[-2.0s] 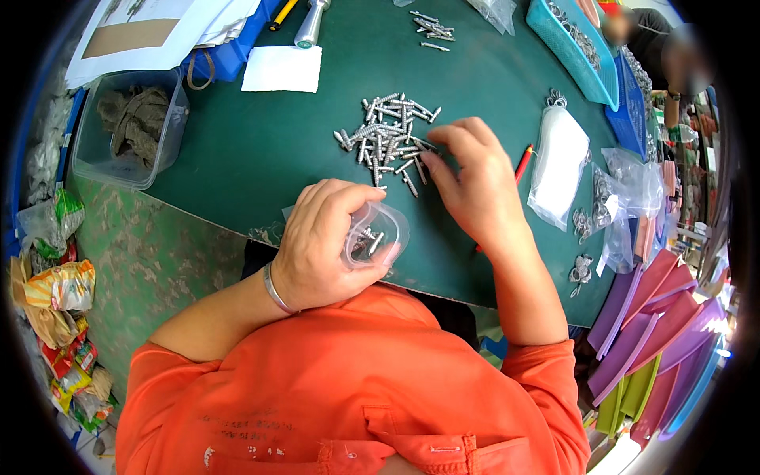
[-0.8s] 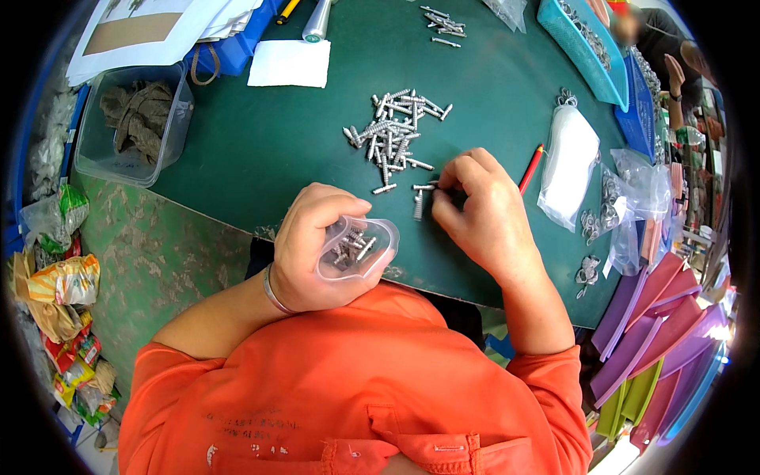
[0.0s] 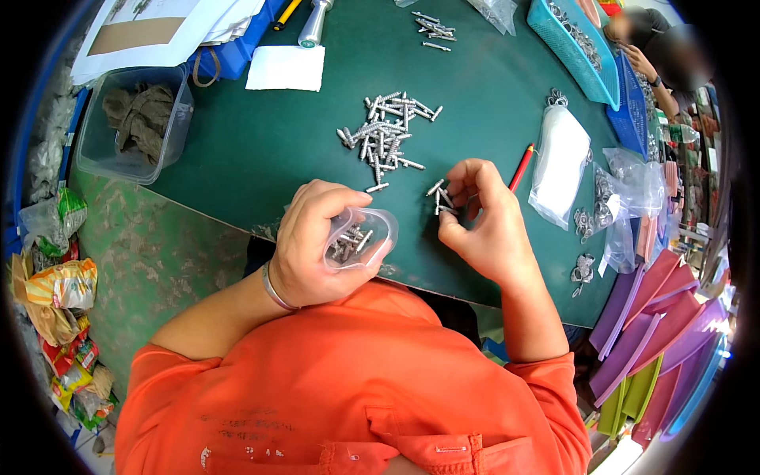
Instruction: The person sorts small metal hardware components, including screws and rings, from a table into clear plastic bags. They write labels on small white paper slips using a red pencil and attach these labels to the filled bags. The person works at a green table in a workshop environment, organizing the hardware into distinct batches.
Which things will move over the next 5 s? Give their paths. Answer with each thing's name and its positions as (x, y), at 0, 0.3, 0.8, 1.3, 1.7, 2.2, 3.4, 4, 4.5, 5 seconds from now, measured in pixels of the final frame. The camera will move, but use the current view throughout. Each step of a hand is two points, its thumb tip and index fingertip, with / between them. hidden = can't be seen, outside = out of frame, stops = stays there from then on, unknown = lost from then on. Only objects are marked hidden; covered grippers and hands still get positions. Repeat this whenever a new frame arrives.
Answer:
clear zip bag of screws: (360, 239) (374, 227) (348, 225) (368, 224) (362, 230) (358, 234) (355, 240) (354, 245) (353, 249) (353, 252)
small bunch of metal screws: (442, 198) (439, 194) (388, 249) (377, 224) hidden hidden hidden hidden hidden hidden
left hand: (377, 243)/(364, 199) (382, 235)/(375, 190) (368, 233)/(346, 188) (378, 233)/(366, 188) (375, 236)/(361, 195) (372, 239)/(357, 197) (375, 239)/(359, 204) (373, 240)/(359, 205) (375, 240)/(359, 210) (376, 243)/(360, 212)
right hand: (446, 216)/(454, 182) (448, 203)/(450, 183) (403, 248)/(397, 235) (410, 234)/(404, 221) (411, 171)/(413, 153) (479, 178)/(476, 168) (435, 204)/(433, 185) (458, 174)/(459, 164) (405, 165)/(402, 151) (410, 185)/(408, 162)

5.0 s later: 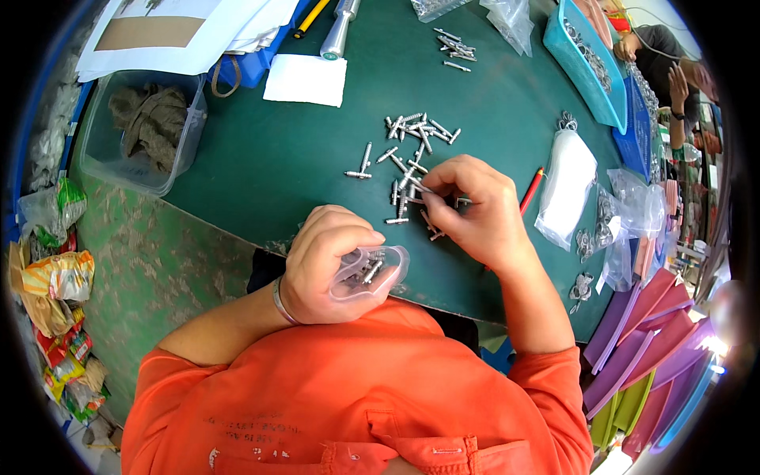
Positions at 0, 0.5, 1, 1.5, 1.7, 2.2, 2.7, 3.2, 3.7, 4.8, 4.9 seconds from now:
clear zip bag of screws: (368, 272) (372, 275) (370, 278) (371, 276) (370, 275) (370, 275) (370, 273) (473, 153) (488, 118) (451, 137) (448, 135)
pile of metal screws: (412, 160) (420, 168) (435, 218) (439, 216) (440, 216) (440, 216) (439, 205) (497, 153) (560, 95) hidden hidden
few metal screws: hidden hidden hidden hidden hidden hidden hidden hidden (487, 194) (473, 182) (476, 180)
left hand: (389, 263)/(378, 235) (383, 263)/(379, 237) (386, 265)/(381, 239) (386, 269)/(379, 239) (384, 267)/(378, 239) (386, 266)/(379, 239) (386, 263)/(383, 239) (469, 160)/(470, 112) (480, 135)/(481, 81) (399, 153)/(444, 112) (401, 136)/(425, 111)
right hand: (424, 205)/(424, 183) (413, 209)/(407, 184) (437, 195)/(441, 185) (445, 201)/(452, 189) (441, 154)/(450, 141) (414, 156)/(404, 122) (410, 236)/(414, 212) (426, 171)/(447, 173) (586, 51)/(572, 63) (467, 188)/(476, 169) (472, 186)/(476, 167)

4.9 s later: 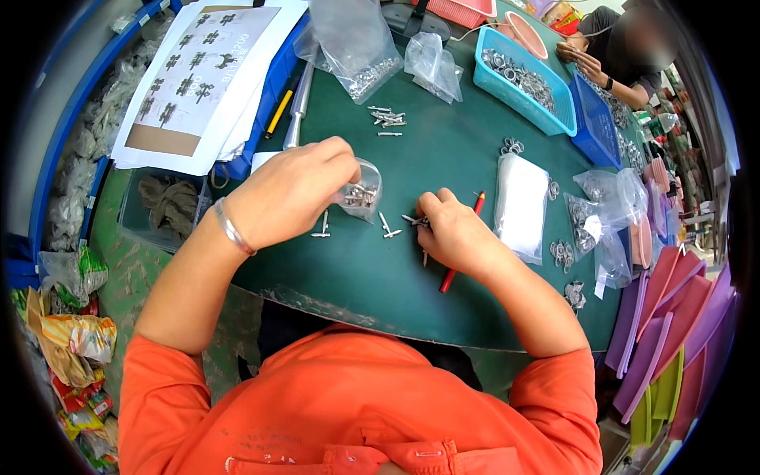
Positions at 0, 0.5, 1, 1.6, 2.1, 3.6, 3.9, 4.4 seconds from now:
clear zip bag of screws: (361, 191) (385, 181) (385, 175) (379, 175) (370, 177) (403, 169) stops
pair of metal screws: (388, 228) (388, 228) (388, 228) (433, 163) hidden hidden hidden hidden
left hand: (341, 200)/(349, 178) (379, 172)/(378, 160) (367, 173)/(369, 162) (356, 166)/(363, 150) (347, 139)/(348, 130) (294, 222)/(291, 201) (117, 173)/(107, 154) (129, 301)/(116, 287)
right hand: (426, 229)/(427, 212) (420, 160)/(411, 139) (425, 248)/(421, 232) (442, 171)/(437, 159) (401, 174)/(409, 166) (455, 238)/(448, 229) (393, 216)/(377, 210) (247, 281)/(233, 288)

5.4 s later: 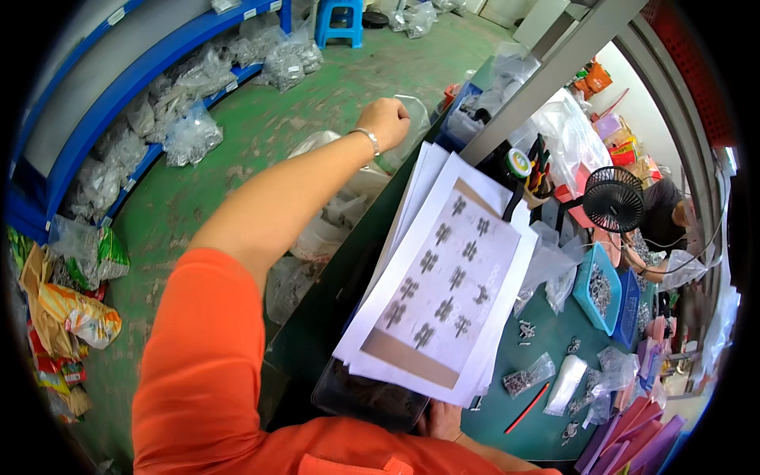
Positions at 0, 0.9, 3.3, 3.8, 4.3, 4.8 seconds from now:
red pencil: (527, 407) (527, 407) (555, 410) (527, 439) (519, 444) (515, 448)
left hand: (406, 122)/(403, 120) (466, 96)/(464, 97) (473, 333)/(481, 311) (476, 436)/(491, 427) (466, 450)/(488, 431) (468, 447)/(488, 430)
right hand: (416, 408)/(426, 385) (403, 420)/(409, 396) (543, 401)/(552, 400) (517, 425)/(519, 423) (505, 427)/(510, 430) (498, 428)/(505, 434)

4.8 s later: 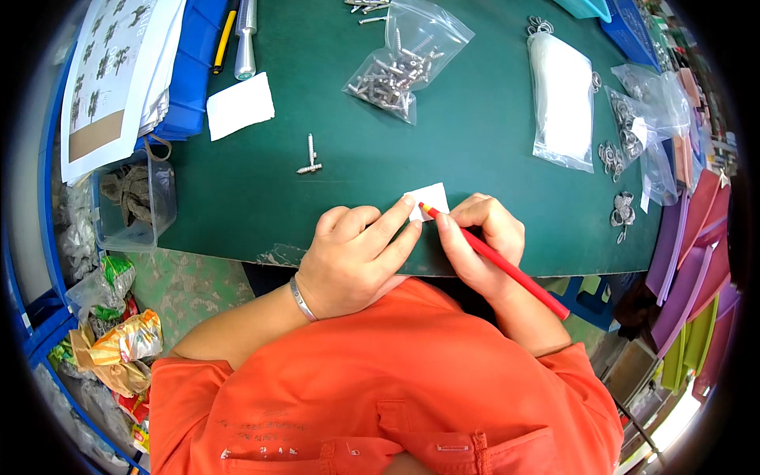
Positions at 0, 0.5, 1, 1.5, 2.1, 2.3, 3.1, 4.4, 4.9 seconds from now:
clear zip bag of screws: (405, 62) (405, 62) (405, 62) (405, 62) (405, 62) (409, 64) (395, 60) (377, 125) (370, 122)
pair of metal screws: (310, 158) (310, 158) (310, 158) (376, 69) (423, 7) hidden hidden hidden hidden
red pencil: (494, 259) (497, 265) (492, 197) (497, 178) stops
small white paper label: (426, 202) (427, 202) (427, 204) (421, 219) (514, 109) (520, 83) (510, 76) (388, 110) (386, 111)
left hand: (403, 269)/(417, 224) (401, 269)/(417, 224) (379, 238)/(378, 191) (349, 84)/(359, 69) outside/(419, 2) (422, 16)/(430, 19) (409, 10)/(418, 16) (378, 88)/(388, 67) (366, 78)/(361, 69)
right hand: (438, 215)/(458, 227) (440, 221)/(459, 236) (485, 161)/(481, 142) (430, 210)/(435, 202) (507, 114)/(504, 110) (516, 81)/(508, 79) (510, 72)/(505, 68) (394, 82)/(402, 79) (414, 113)/(404, 85)

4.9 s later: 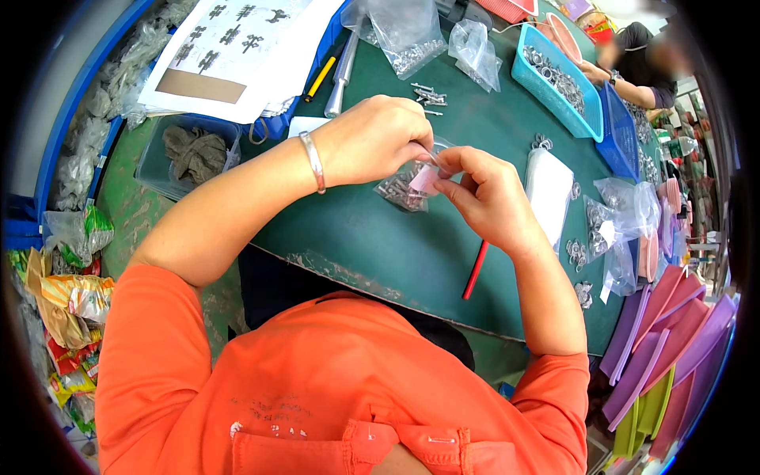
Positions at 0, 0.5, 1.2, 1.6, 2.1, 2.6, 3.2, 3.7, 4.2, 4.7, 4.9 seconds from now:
clear zip bag of screws: (412, 183) (400, 221) (397, 246) (368, 262) (323, 198) (320, 179) stops
small white paper label: (425, 179) (399, 230) hidden hidden hidden (330, 176) stops
empty clear zip bag: hidden hidden hidden hidden hidden hidden (537, 227) (553, 231) (417, 202) (426, 236) (424, 226)
left hand: (419, 153)/(419, 146) (397, 205)/(401, 196) (378, 247)/(381, 238) (379, 258)/(369, 255) (371, 202)/(388, 184) (524, 224)/(531, 209) (528, 235)/(529, 211) (538, 230)/(529, 230) (435, 236)/(422, 232) (433, 255)/(401, 258) (427, 252)/(399, 251)
right hand: (441, 186)/(441, 165) (425, 230)/(418, 216) (413, 253)/(420, 248) (386, 272)/(393, 269) (539, 250)/(542, 241) (542, 244)/(549, 235) (550, 239)/(555, 238) (595, 212)/(595, 209) (438, 241)/(442, 229) (423, 266)/(417, 262) (423, 263)/(415, 254)

